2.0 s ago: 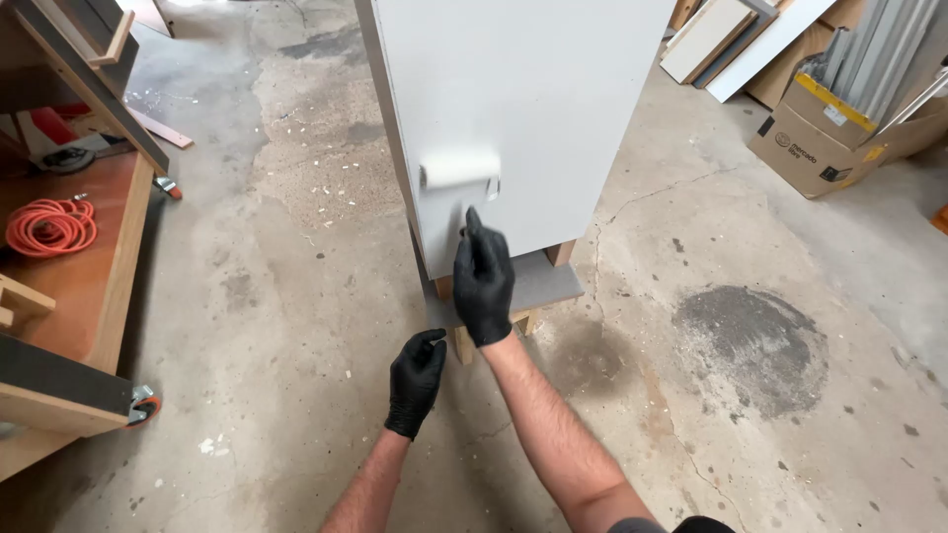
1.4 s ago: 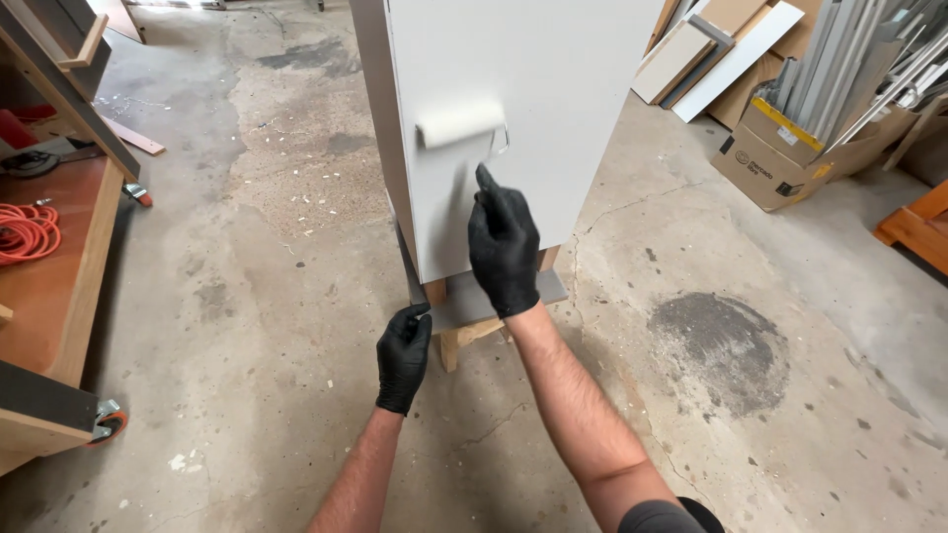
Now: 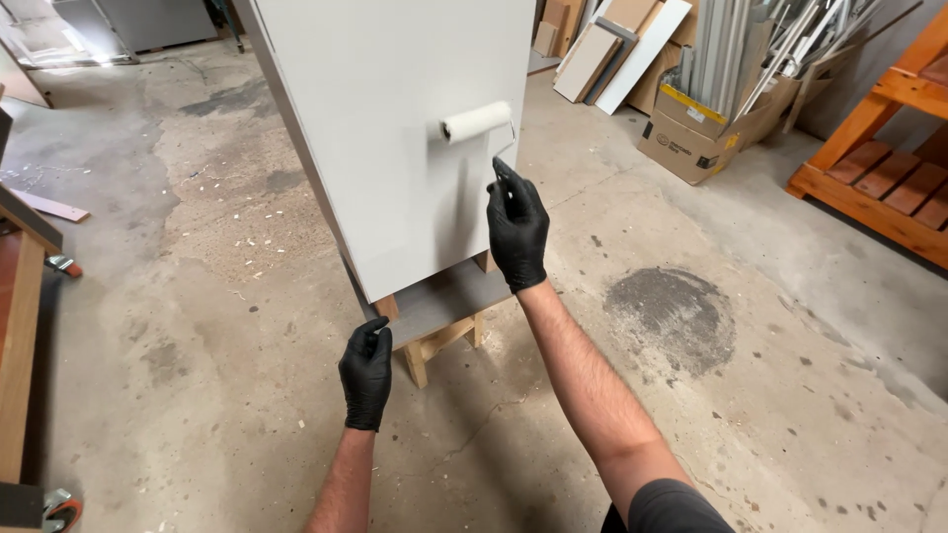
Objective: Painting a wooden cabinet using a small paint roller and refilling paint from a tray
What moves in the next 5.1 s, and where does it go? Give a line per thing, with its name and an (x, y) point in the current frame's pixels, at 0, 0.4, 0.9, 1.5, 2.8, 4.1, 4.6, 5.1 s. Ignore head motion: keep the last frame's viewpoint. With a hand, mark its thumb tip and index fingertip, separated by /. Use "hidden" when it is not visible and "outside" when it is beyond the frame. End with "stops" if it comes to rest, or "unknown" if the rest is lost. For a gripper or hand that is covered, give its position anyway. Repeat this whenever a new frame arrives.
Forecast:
small white paint roller: (481, 126) (501, 120) (501, 120) (499, 135) (451, 125) (418, 201) (370, 120) (392, 284)
left hand: (384, 332)/(384, 324) (385, 334)/(386, 325) (380, 336)/(378, 328) (381, 337)/(379, 328) (384, 341)/(382, 331) (367, 336)/(364, 325) (351, 340)/(351, 329) (346, 339)/(345, 328)
right hand: (496, 184)/(503, 158) (518, 173)/(522, 152) (517, 174)/(522, 151) (524, 180)/(525, 159) (478, 183)/(473, 159) (428, 258)/(425, 237) (407, 196)/(398, 162) (403, 326)/(402, 308)

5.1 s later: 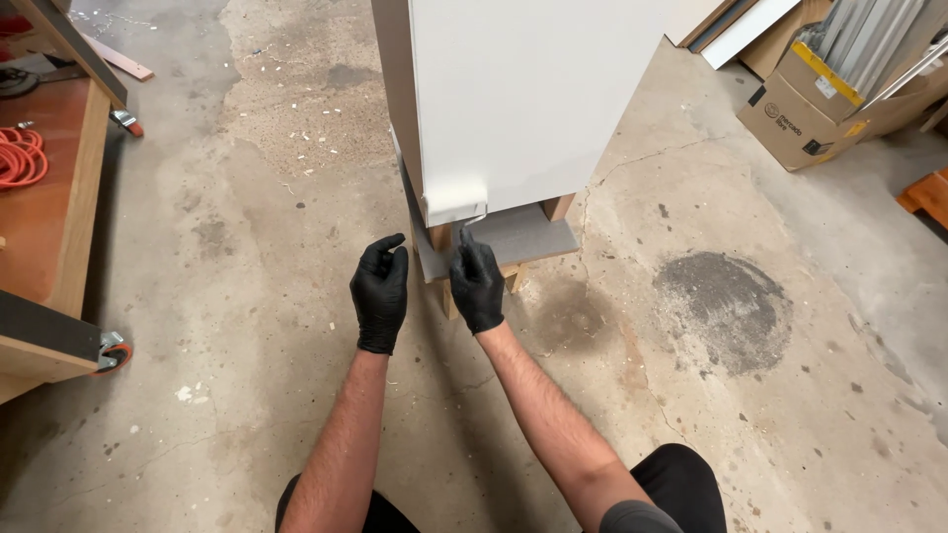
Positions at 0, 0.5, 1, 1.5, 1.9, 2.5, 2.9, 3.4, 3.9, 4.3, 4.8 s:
small white paint roller: (456, 204) (449, 201) (448, 224) (443, 225) (439, 200) (445, 224) (461, 215) (490, 212) (503, 212) (468, 220) (548, 205)
left hand: (399, 252)/(400, 241) (401, 254)/(402, 243) (399, 250)/(398, 238) (391, 249)/(389, 237) (385, 246)/(382, 235) (379, 245)/(377, 233) (385, 246)/(382, 234) (398, 249)/(397, 237) (406, 256)/(407, 244) (417, 255)/(417, 245) (414, 254)/(415, 243)
right hand: (458, 252)/(462, 232) (451, 252)/(457, 238) (449, 273)/(457, 256) (443, 272)/(450, 255) (437, 256)/(446, 233) (461, 275)/(460, 253) (500, 232)/(495, 226) (530, 231)/(522, 226) (539, 223)/(532, 216) (508, 234)/(498, 228) (577, 237)/(571, 226)

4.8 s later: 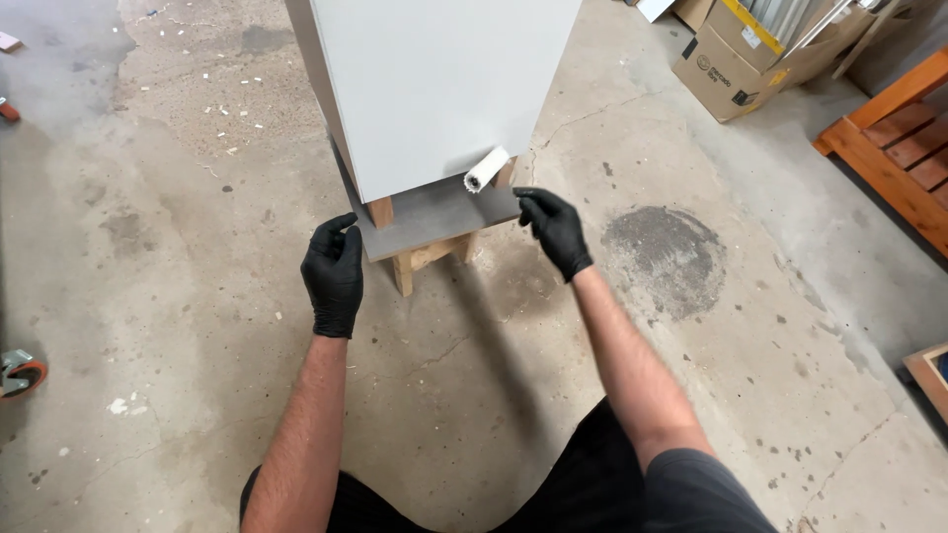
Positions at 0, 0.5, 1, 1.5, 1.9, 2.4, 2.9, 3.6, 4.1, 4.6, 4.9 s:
small white paint roller: (489, 170) (441, 168) (530, 144) (490, 159) (511, 157) (521, 146) (529, 114) (478, 135) (445, 132) (423, 120) (401, 170)
left hand: (351, 232)/(351, 220) (321, 223)/(319, 211) (320, 230)/(318, 218) (327, 230)/(326, 220) (331, 234)/(330, 221) (335, 235)/(334, 222) (336, 233)/(334, 221) (340, 228)/(339, 218) (336, 232)/(335, 220) (332, 232)/(330, 221) (327, 234)/(325, 222)
right hand: (521, 201)/(513, 190) (414, 215)/(426, 202) (499, 174)/(512, 164) (463, 198)/(476, 185) (499, 212)/(514, 188) (517, 197)/(526, 176) (528, 169)/(535, 146) (463, 196)/(478, 168) (434, 199)/(446, 171) (419, 198)/(427, 167) (417, 235)/(412, 205)

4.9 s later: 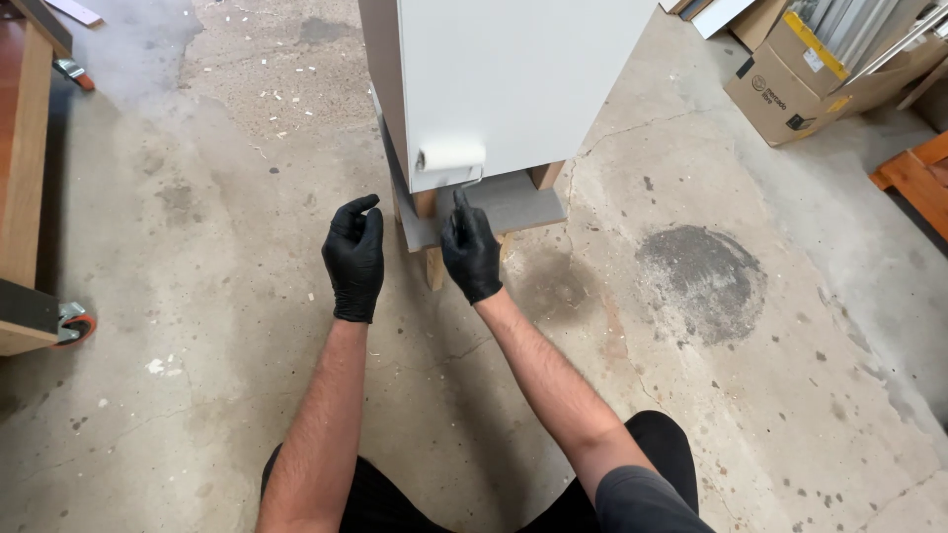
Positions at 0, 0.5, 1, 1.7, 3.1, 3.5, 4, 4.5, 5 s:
small white paint roller: (452, 158) (438, 196) outside hidden (431, 67) (433, 203) (427, 137) hidden hidden
right hand: (461, 224)/(459, 194) (437, 250)/(441, 229) (468, 86)/(477, 32) unknown

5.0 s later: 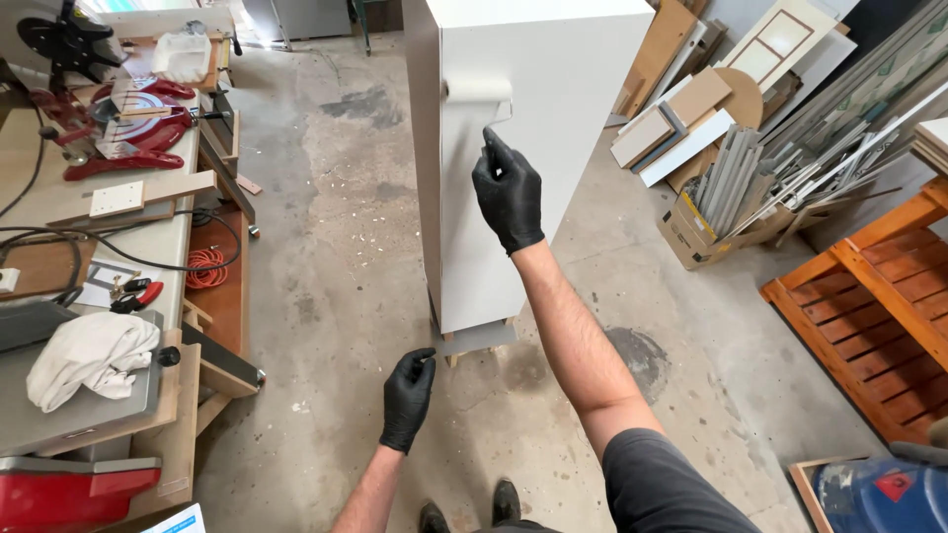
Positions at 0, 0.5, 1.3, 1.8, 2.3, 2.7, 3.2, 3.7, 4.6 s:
small white paint roller: (480, 93) (480, 51) (451, 298) (468, 332) (471, 306) (481, 258) (513, 132) (535, 61) (488, 309)
left hand: (429, 363)/(432, 354) (422, 255)/(428, 244) (408, 247)/(420, 235) (413, 254)/(422, 241) (402, 252)/(421, 246) (401, 247)/(419, 247) (402, 247)/(419, 249) (406, 252)/(420, 253) (413, 259)/(425, 250)
right hand: (487, 155)/(486, 129) (489, 132)/(489, 97) (458, 334)/(458, 313) (475, 357)/(474, 344) (477, 336)/(477, 320) (489, 296)/(489, 275) (518, 188)/(523, 161) (539, 133)/(541, 102) (492, 338)/(494, 325)

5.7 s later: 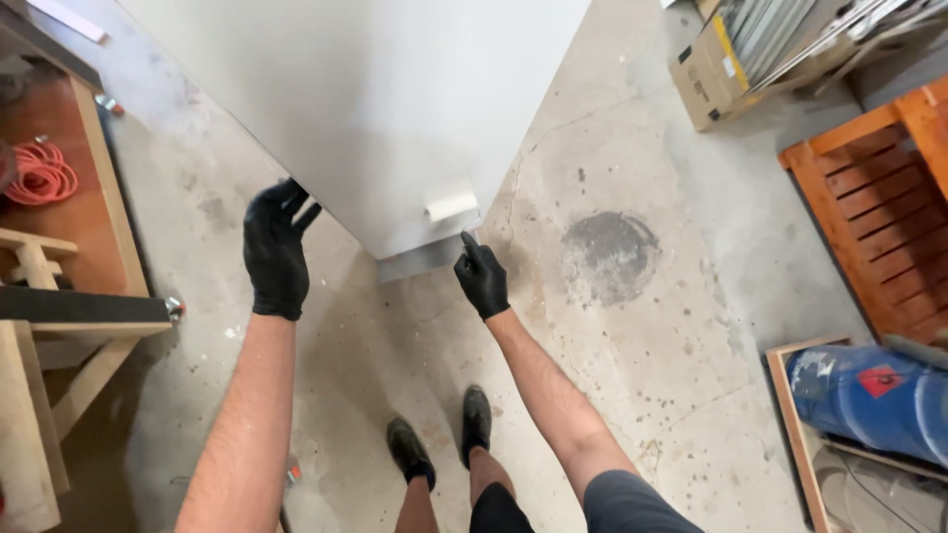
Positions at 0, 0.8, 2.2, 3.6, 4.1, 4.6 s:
small white paint roller: (452, 207) outside (464, 241) (532, 116) outside outside
left hand: (247, 211)/(277, 191) (278, 189)/(308, 178) (285, 226)/(302, 193) (265, 198)/(294, 185) (279, 187)/(309, 176) (279, 197)/(309, 182)
right hand: (464, 256)/(464, 231) (565, 21)/outside (475, 278)/(473, 257) (543, 191)/(547, 158) outside (665, 17)/outside

